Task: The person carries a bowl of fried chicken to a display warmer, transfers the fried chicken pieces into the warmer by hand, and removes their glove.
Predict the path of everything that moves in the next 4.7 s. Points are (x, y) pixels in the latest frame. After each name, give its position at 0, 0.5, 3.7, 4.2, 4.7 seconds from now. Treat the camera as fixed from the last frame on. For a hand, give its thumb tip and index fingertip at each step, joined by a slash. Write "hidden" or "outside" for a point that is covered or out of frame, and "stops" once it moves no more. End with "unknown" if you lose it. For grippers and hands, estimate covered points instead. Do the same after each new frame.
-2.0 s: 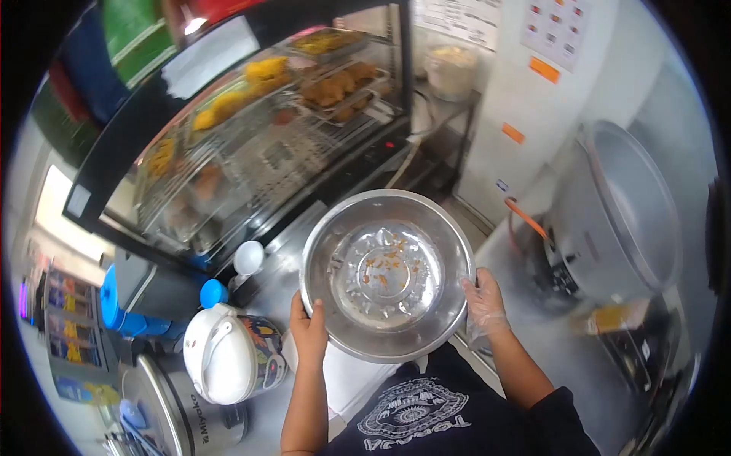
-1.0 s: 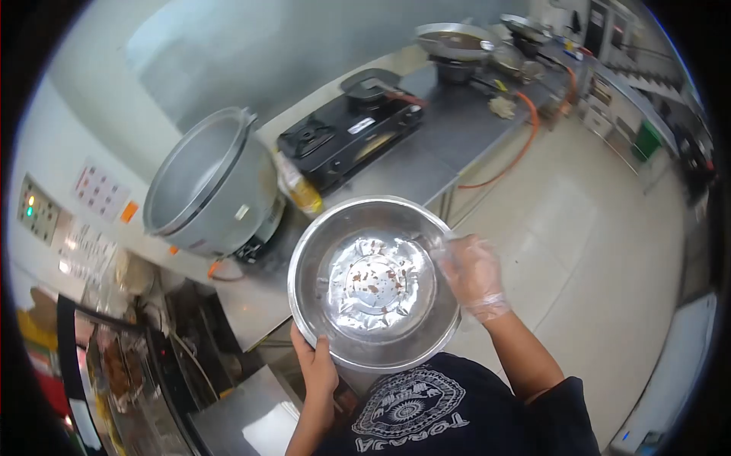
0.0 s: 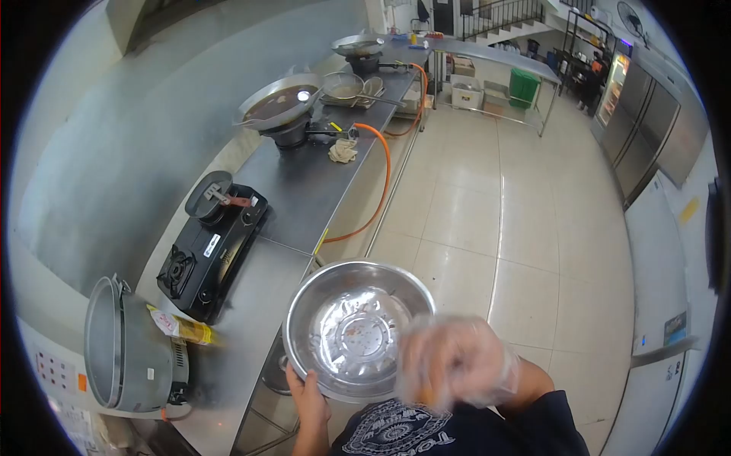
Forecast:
stainless steel bowl: (359, 332) (291, 309) (261, 260) stops
left hand: (311, 372)/(297, 357) (257, 347)/(245, 338) unknown
right hand: (433, 391)/(437, 384) outside unknown

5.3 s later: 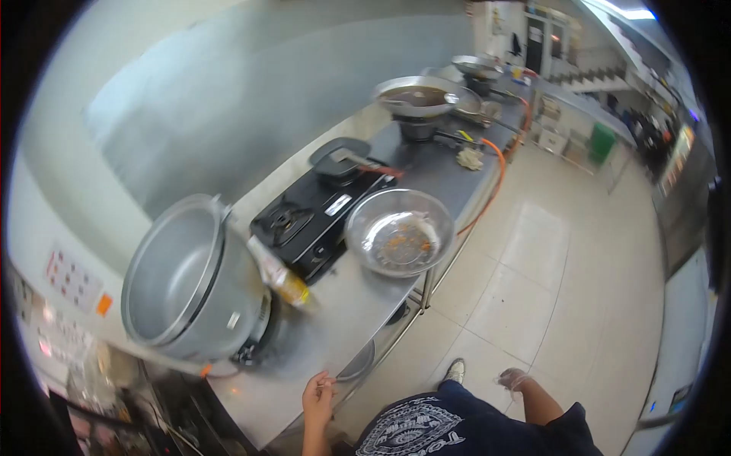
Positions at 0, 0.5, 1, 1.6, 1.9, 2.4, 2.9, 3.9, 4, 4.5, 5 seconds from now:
stainless steel bowl: (400, 233) (399, 233) (445, 220) (546, 171) (567, 164) (582, 147) (584, 130) (559, 114) (557, 113) (544, 89) (525, 80)
left hand: (329, 383)/(327, 373) (388, 272)/(376, 284) (446, 254)/(432, 251) (535, 179)/(529, 176) (557, 167)/(552, 165) (577, 149)/(572, 148) (577, 126)/(574, 126) (559, 116)/(561, 120) (557, 115)/(558, 119) (543, 87)/(540, 87) unknown
right hand: (496, 381)/(502, 380) (558, 375)/(559, 376) (579, 301)/(579, 301) (564, 176)/(564, 179) (569, 178)/(568, 181) (585, 158)/(585, 161) (589, 131)/(590, 132) (597, 71)/(595, 70) (595, 70)/(592, 69) (589, 109)/(590, 110) unknown

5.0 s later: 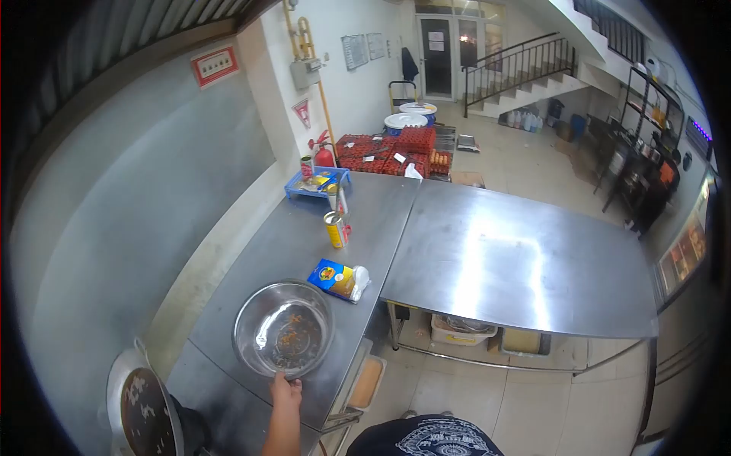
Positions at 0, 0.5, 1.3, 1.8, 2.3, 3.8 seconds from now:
stainless steel bowl: (327, 320) (280, 276) stops

